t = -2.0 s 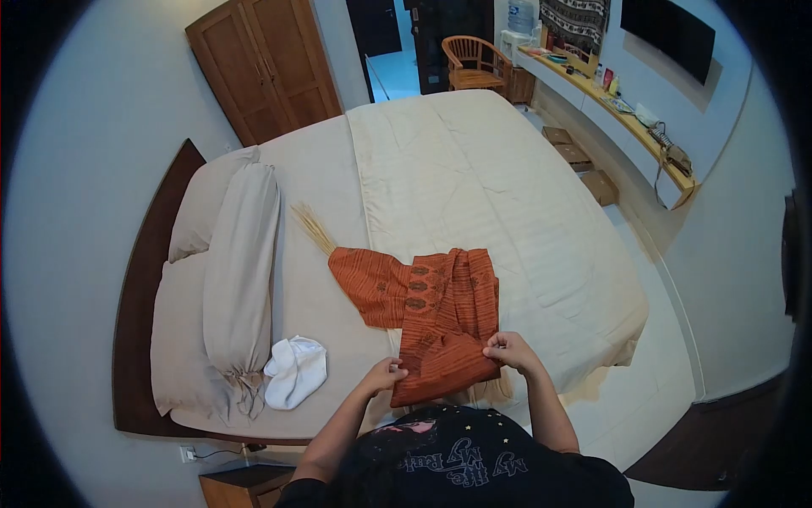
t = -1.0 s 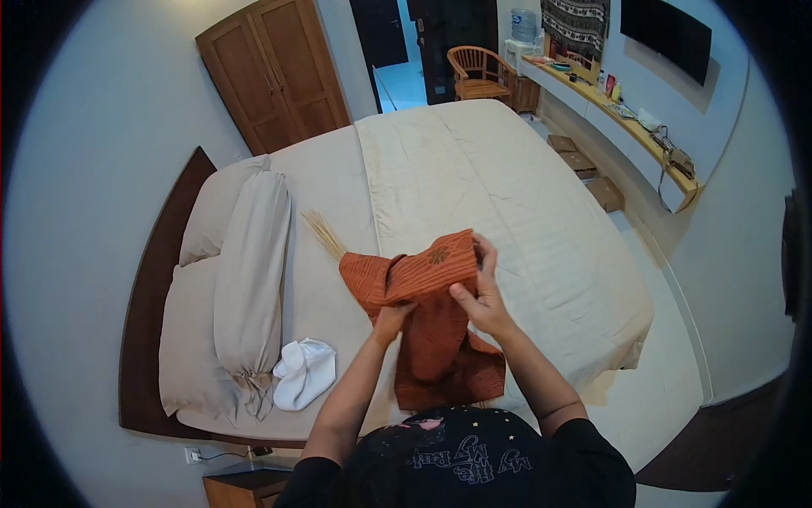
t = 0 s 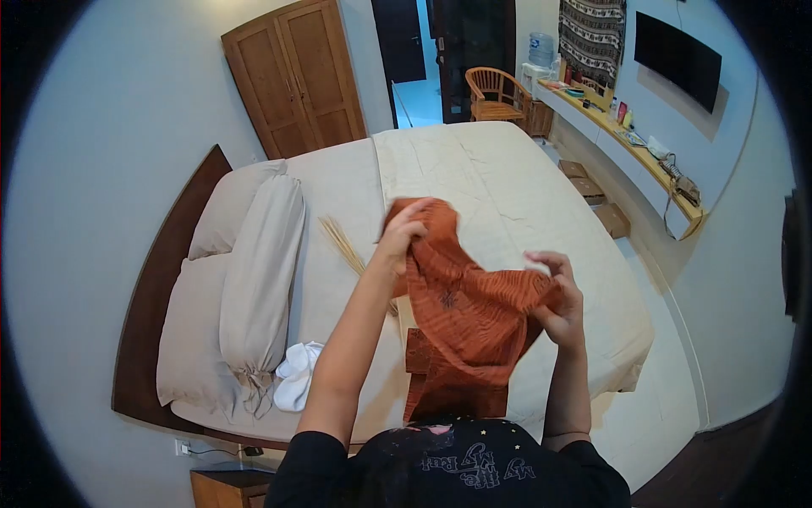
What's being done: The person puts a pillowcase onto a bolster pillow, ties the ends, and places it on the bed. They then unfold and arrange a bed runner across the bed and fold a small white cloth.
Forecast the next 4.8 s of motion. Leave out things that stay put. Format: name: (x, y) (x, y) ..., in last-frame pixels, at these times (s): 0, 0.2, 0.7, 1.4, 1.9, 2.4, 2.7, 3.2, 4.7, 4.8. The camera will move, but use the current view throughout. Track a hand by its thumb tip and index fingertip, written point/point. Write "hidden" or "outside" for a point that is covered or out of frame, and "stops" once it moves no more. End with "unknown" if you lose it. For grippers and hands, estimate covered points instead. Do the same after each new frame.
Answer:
orange patterned bed runner: (463, 311) (466, 320) (506, 300) (456, 205) (435, 207) (443, 200) (460, 252) (463, 273) (479, 324) (481, 317)
left hand: (428, 233)/(438, 200) (474, 289)/(516, 241) (445, 372)/(460, 317) (420, 241)/(430, 249) (430, 288)/(430, 287) (431, 245)/(438, 246) (447, 343)/(451, 341) (442, 377)/(446, 380) (438, 427)/(437, 422) (440, 416)/(438, 410)
right hand: (523, 316)/(531, 273) (503, 294)/(532, 239) (544, 268)/(543, 242) (467, 96)/(473, 82) (479, 269)/(487, 263) (506, 212)/(504, 217) (528, 304)/(537, 297) (520, 349)/(519, 348) (534, 415)/(536, 413) (537, 398)/(540, 395)

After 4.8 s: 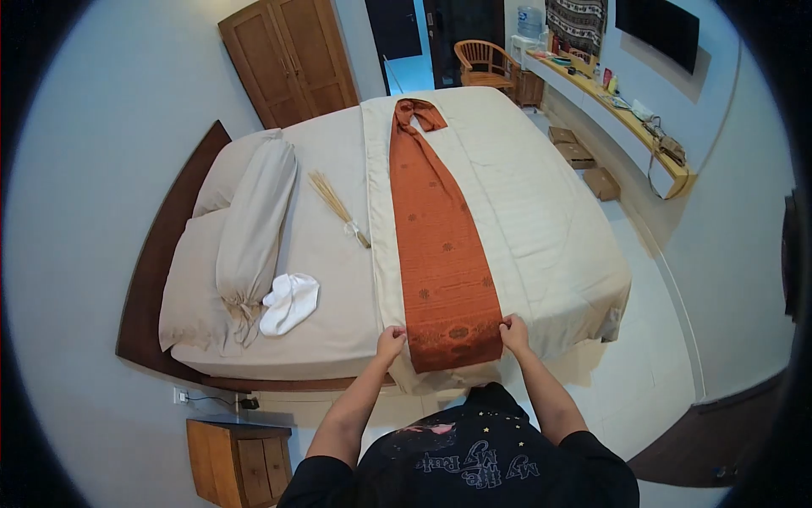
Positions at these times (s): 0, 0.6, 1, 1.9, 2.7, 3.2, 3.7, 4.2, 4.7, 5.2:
orange patterned bed runner: (440, 239) (426, 226) (423, 212) (418, 194) (423, 200) (423, 196) (427, 208) (432, 224) (438, 224) (425, 207)
left hand: (404, 334)/(403, 329) (410, 293)/(400, 291) (444, 268)/(439, 249) (401, 158)/(390, 152) (388, 150)/(386, 152) (414, 156)/(403, 145) (417, 252)/(406, 237) (415, 309)/(410, 310) (413, 325)/(405, 320) (430, 276)/(421, 257)
right hand: (500, 323)/(504, 320) (490, 272)/(496, 276) (438, 255)/(439, 241) (431, 144)/(436, 143) (424, 132)/(425, 127) (428, 163)/(433, 152) (460, 229)/(466, 213) (482, 276)/(487, 280) (489, 288)/(496, 288) (444, 265)/(448, 246)

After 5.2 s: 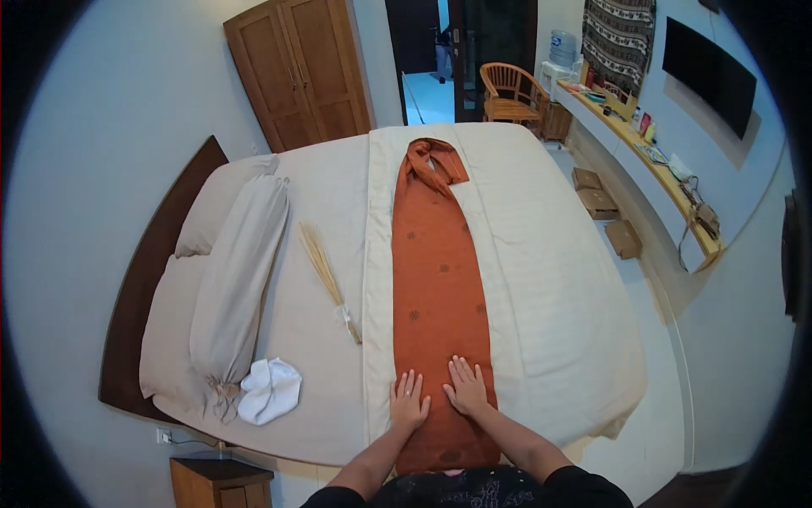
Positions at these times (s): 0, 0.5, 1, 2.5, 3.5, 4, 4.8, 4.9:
left hand: (428, 398)/(420, 376) (428, 396)/(419, 376) (427, 397)/(421, 375) (541, 406)/(515, 415) (542, 394)/(526, 416) (575, 307)/(568, 336) (508, 182)/(489, 191) (498, 182)/(478, 193)
right hand: (446, 386)/(453, 362) (456, 260)/(466, 245) (456, 337)/(464, 315) (592, 421)/(587, 403) (614, 317)/(604, 302) (589, 247)/(575, 237) (509, 155)/(501, 150) (482, 151)/(477, 147)

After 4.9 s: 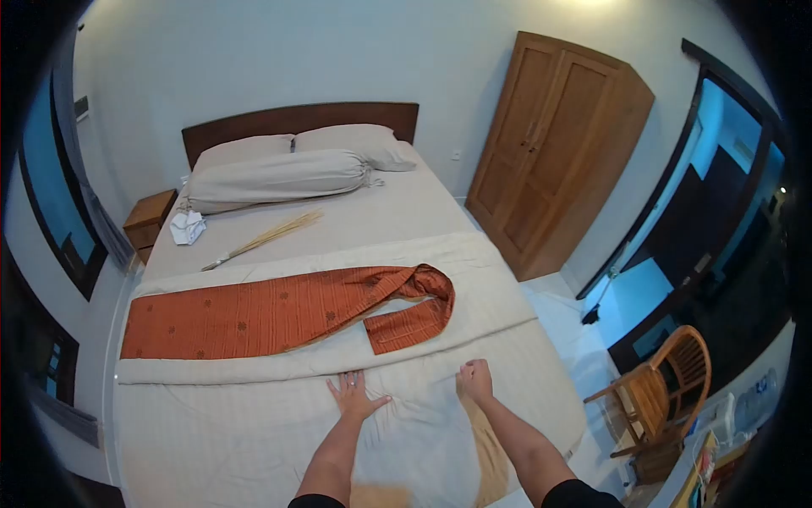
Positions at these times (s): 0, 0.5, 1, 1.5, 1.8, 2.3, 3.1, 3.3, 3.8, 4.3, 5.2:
orange patterned bed runner: (298, 309) (303, 307) (398, 290) (445, 277) (424, 291) (426, 285) (412, 293) (430, 285) (300, 307) stops
left hand: (390, 400)/(358, 369) (386, 393)/(355, 364) (393, 391)/(350, 371) (395, 341)/(382, 332) (398, 325)/(377, 328) (402, 306)/(375, 319) (405, 330)/(386, 333) (416, 326)/(394, 327) unknown
right hand: (462, 369)/(470, 361) (448, 315)/(446, 314) (532, 244)/(533, 241) (530, 236)/(529, 232) (526, 284)/(525, 292) (521, 266)/(518, 267) (521, 279)/(523, 284) (528, 271)/(530, 272) (486, 276)/(488, 262) (494, 255)/(500, 254) (475, 272)/(480, 259)

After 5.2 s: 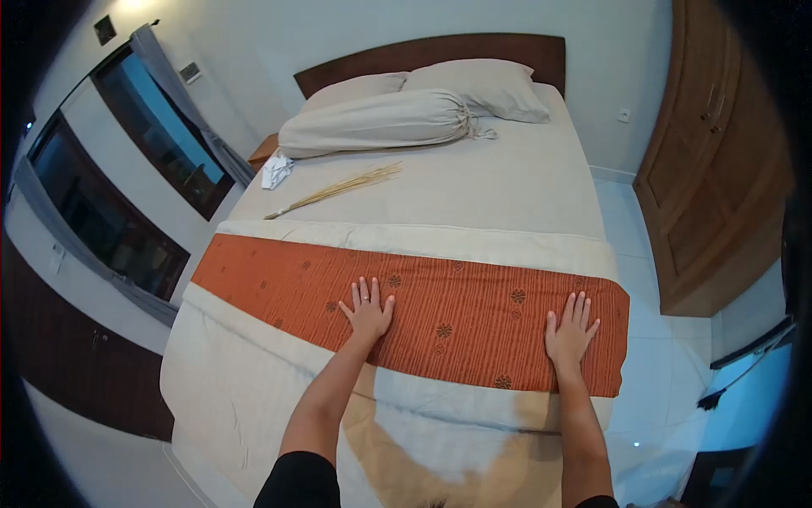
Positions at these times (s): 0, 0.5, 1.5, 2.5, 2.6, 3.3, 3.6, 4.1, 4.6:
cream duvet: (368, 413) (368, 413) (368, 413) (368, 413) (368, 413) (294, 363) (290, 354) (253, 344) (221, 335)
left hand: (397, 298)/(379, 277) (456, 258)/(449, 235) (497, 418)/(497, 385) (248, 473)/(233, 479) (241, 471)/(224, 473) (216, 383)/(220, 386) (224, 333)/(228, 329) (202, 295)/(206, 296) (188, 290)/(193, 293)
right hand: (553, 317)/(574, 296) (511, 260)/(521, 238) (560, 383)/(580, 361) outside outside (338, 351)/(353, 349) (344, 357)/(356, 353) (314, 345)/(323, 348) (219, 309)/(224, 310)

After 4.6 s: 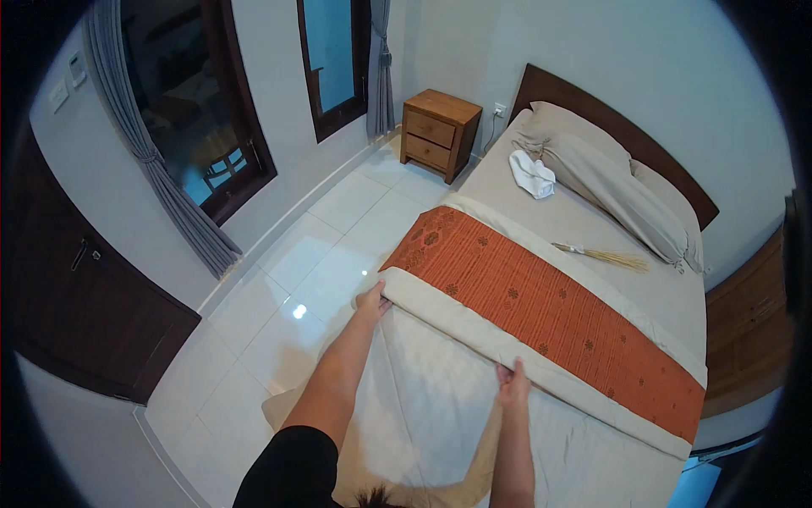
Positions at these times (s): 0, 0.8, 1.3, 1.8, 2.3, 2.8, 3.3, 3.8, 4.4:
orange patterned bed runner: (546, 311) (546, 311) (546, 311) (546, 311) (560, 322) (560, 327) (554, 321) (552, 325) (563, 331)
cream duvet: (482, 387) (491, 380) (492, 377) (517, 397) (530, 407) (517, 405) stops
left hand: (384, 280)/(383, 284) (384, 282)/(382, 288) (387, 287)/(383, 291) (389, 296)/(387, 306) (421, 244)/(422, 245) (452, 221)/(459, 221) (451, 220)/(452, 226) (441, 220)/(445, 221) (459, 234)/(483, 234)
right hand: (518, 359)/(514, 358) (502, 350)/(491, 351) (477, 342)/(472, 348) (474, 343)/(469, 349) (478, 340)/(468, 345) (438, 286)/(428, 293) (425, 266)/(417, 272) (407, 275)/(399, 280) (453, 265)/(468, 283)

